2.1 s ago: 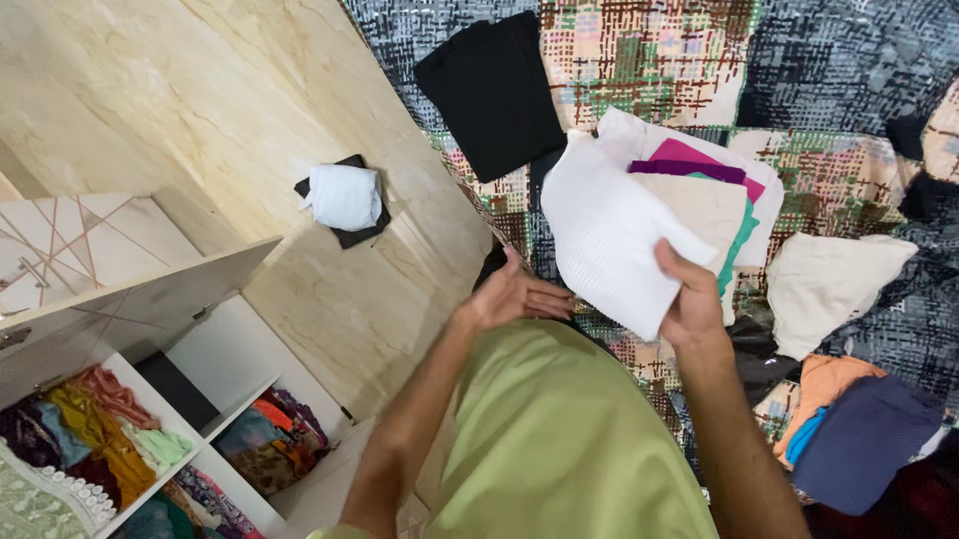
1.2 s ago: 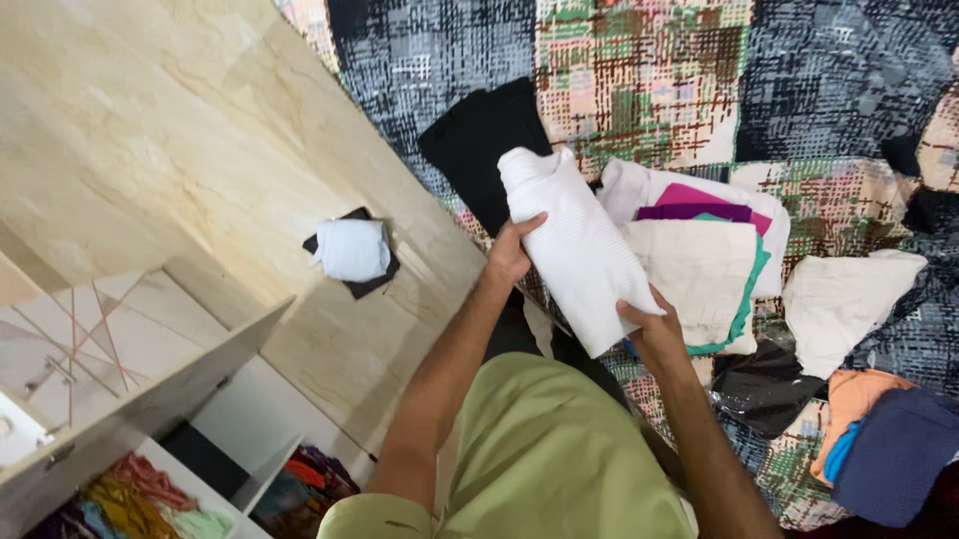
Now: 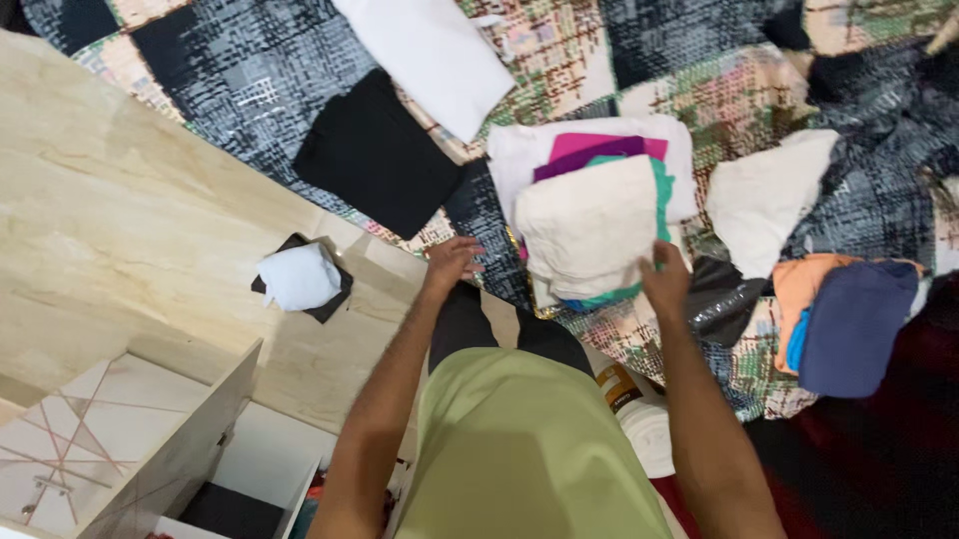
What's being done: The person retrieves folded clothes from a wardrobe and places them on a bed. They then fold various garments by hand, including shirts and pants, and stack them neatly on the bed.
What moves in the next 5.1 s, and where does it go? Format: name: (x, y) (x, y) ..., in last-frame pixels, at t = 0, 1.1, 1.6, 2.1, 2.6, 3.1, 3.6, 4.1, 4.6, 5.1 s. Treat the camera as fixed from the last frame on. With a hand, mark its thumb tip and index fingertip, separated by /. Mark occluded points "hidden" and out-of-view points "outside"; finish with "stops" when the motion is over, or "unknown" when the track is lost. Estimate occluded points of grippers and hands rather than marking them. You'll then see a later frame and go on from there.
off-white square folded garment: (589, 228) (614, 255) (558, 294) (554, 292) (498, 243) (383, 157) stops
teal green garment: (661, 202) (661, 202) (661, 202) (661, 202) (661, 202) (661, 202) (661, 202) (661, 202) (692, 225) (722, 292)
left hand: (472, 249)/(476, 242) (526, 292)/(526, 283) (559, 311)/(554, 289) (511, 320)/(517, 278) (444, 254)/(436, 224) (382, 247)/(358, 236) (439, 275)/(445, 268) (502, 302)/(507, 296) (533, 300)/(540, 293) (610, 326)/(630, 278)
right hand: (640, 257)/(657, 240) (637, 228)/(643, 210) (639, 306)/(624, 295) (622, 269)/(593, 250) (548, 244)/(542, 224) (473, 139)/(475, 119) (643, 232)/(647, 218) (583, 252)/(606, 216) (719, 245)/(699, 211) (777, 332)/(748, 282)

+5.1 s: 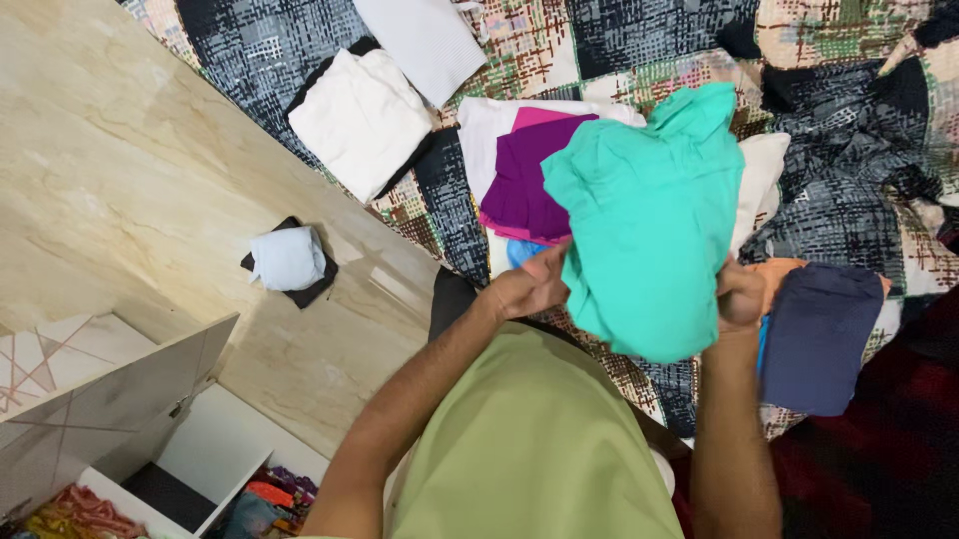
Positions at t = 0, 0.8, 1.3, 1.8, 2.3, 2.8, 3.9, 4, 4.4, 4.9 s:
teal green garment: (652, 225) (593, 214) (515, 169) (526, 211) (528, 230) (516, 203) (489, 204) (492, 205) (432, 165) (389, 120)
left hand: (555, 269)/(581, 237) (563, 264)/(567, 218) (570, 190)/(534, 144) (567, 298)/(561, 223) (512, 236)/(522, 222) (555, 258)/(524, 210) (412, 196)/(425, 183) (410, 195)/(420, 183) (343, 154)/(361, 144) (352, 185)/(324, 178)
right hand: (715, 291)/(688, 242) (684, 164)/(660, 160) (562, 263)/(567, 204) (599, 220)/(563, 208) (561, 234)/(540, 230) (572, 215)/(531, 210) (508, 224)/(516, 195) (510, 223)/(519, 193) (468, 196)/(473, 174) (502, 221)/(502, 220)

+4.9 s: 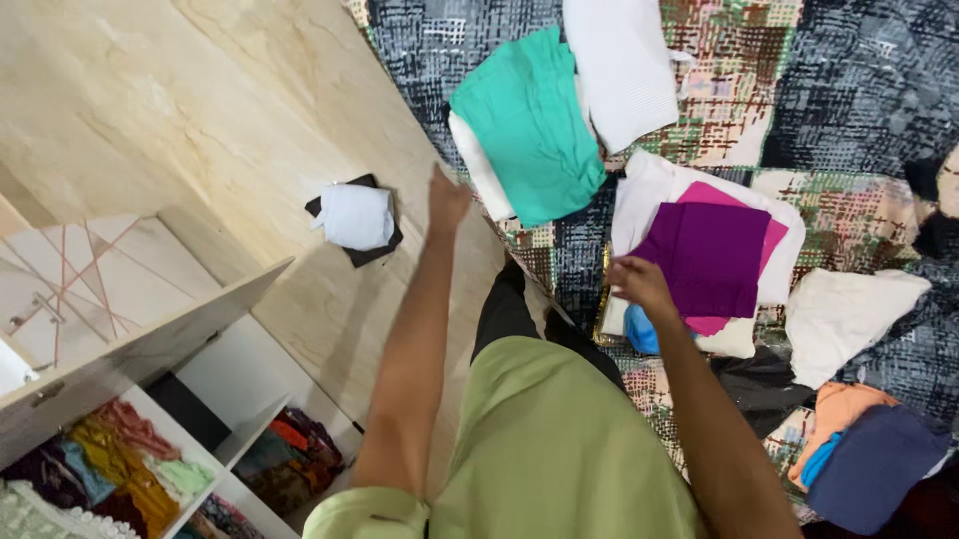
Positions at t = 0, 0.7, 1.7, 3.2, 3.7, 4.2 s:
purple folded cloth: (707, 259) (707, 259) (707, 286) (732, 338) (690, 348) (658, 322)
left hand: (467, 179)/(434, 158) (572, 289)/(570, 283) (592, 264)/(603, 275) (680, 341)/(707, 305) (632, 299)/(651, 268) (619, 329)/(611, 291)
right hand: (615, 267)/(611, 262) (722, 305)/(737, 293) (678, 330)/(690, 305) (730, 335)/(826, 276) (727, 350)/(722, 314) (731, 302)/(704, 281)

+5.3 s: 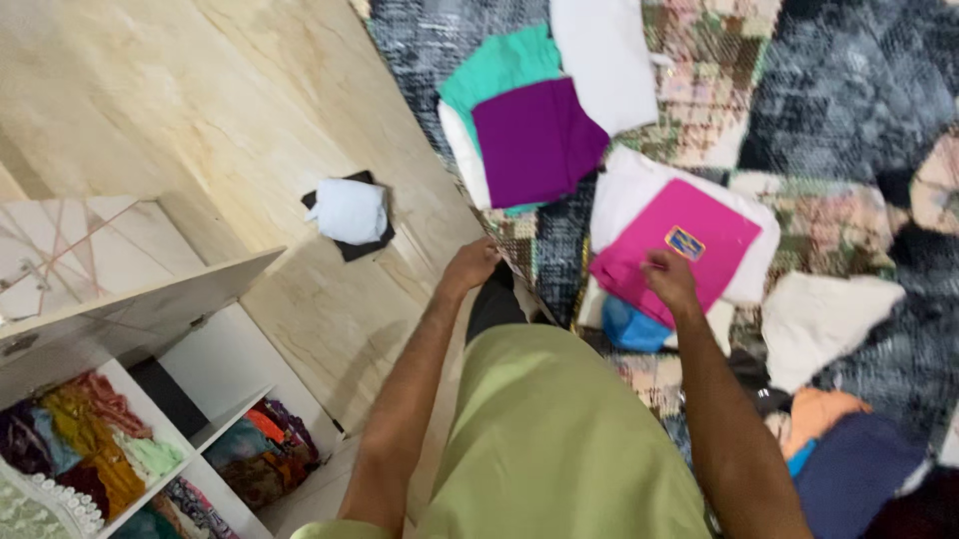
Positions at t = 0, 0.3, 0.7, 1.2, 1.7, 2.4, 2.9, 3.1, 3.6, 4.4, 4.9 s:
pink folded cloth with label: (677, 249) (677, 249) (674, 246) (680, 265) (658, 305) (638, 310) (598, 296) (581, 233) (549, 142) stops
left hand: (497, 255)/(494, 245) (501, 282)/(496, 274) (505, 280)/(505, 271) (576, 244)/(627, 248) (590, 267)/(624, 248) (580, 262)/(581, 277) (562, 292)/(565, 274) (535, 257)/(525, 225) (504, 252)/(490, 237) (555, 302)/(550, 294) (607, 331)/(600, 300)
right hand: (639, 263)/(645, 249) (680, 296)/(701, 290) (666, 284)/(671, 281) (648, 335)/(650, 311) (608, 309)/(623, 258) (658, 323)/(661, 299) (635, 303)/(636, 287) (630, 258)/(635, 224) (637, 278)/(639, 269) (626, 331)/(628, 331) (652, 343)/(648, 313)

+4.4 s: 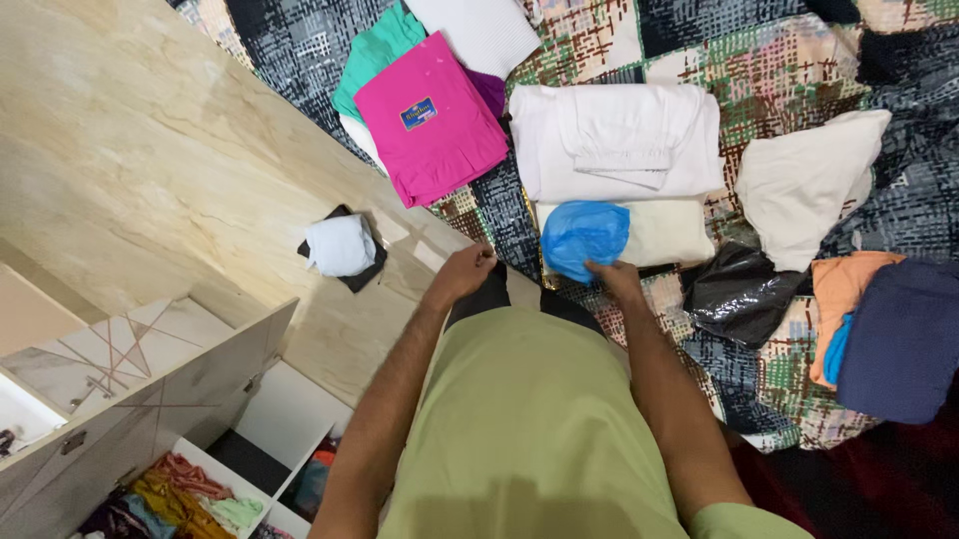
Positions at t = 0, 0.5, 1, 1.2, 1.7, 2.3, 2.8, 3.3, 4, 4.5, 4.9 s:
blue plastic bundle: (584, 240) (557, 252) (483, 172) (427, 124) (416, 132) stops
white pants with elastic waist: (616, 142) (616, 142) (616, 142) (616, 142) (616, 142) (604, 136) (615, 143) (608, 117) (530, 168) (522, 170) (577, 146)
left hand: (493, 261)/(490, 255) (532, 266)/(528, 242) (472, 204)/(464, 186) (420, 163)/(414, 151) (454, 234)/(455, 227) (406, 262)/(405, 256) (432, 246)/(433, 239) (546, 167)/(585, 153) (435, 166)/(486, 143) (441, 158)/(490, 134) (568, 197)/(556, 115)
right hand: (588, 263)/(594, 263) (592, 262)/(584, 236) (600, 273)/(600, 274) (598, 282)/(599, 283) (589, 243)/(593, 235) (598, 161)/(595, 187) (647, 152)/(658, 149) (586, 235)/(626, 186) (657, 196)/(642, 176) (666, 194)/(664, 160) (547, 245)/(575, 166)

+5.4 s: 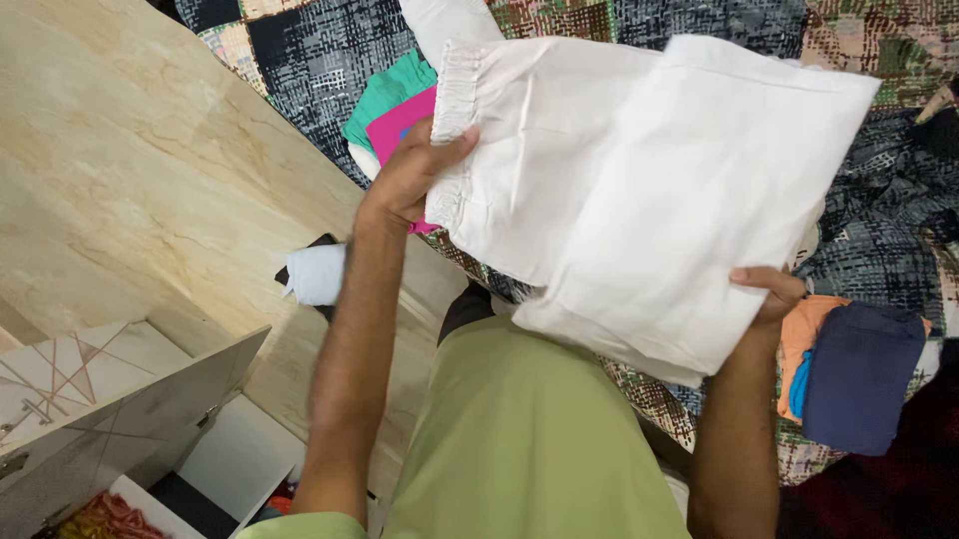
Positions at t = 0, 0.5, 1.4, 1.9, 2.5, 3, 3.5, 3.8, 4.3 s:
white pants with elastic waist: (659, 195) (669, 196) (602, 179) (547, 213) (562, 239) (616, 110) (596, 127) stops
cream rectangular folded cloth: (638, 236) (638, 236) (638, 236) (638, 236) (638, 236) (638, 236) (638, 236) (638, 236) (663, 228)
left hand: (474, 133)/(486, 111) (473, 131)/(491, 118) (638, 257)/(591, 193) (544, 227)/(539, 204) (541, 232)/(541, 214) (545, 137)/(515, 85) (490, 269)/(488, 266) (502, 266)/(503, 261) (496, 287)/(500, 281)
right hand: (732, 269)/(745, 192) (731, 269)/(745, 192) (623, 245)/(609, 194) (633, 212)/(631, 175) (606, 271)/(613, 246) (623, 204)/(631, 193) (629, 304)/(623, 304) (611, 267)/(604, 274) (601, 265)/(598, 261)

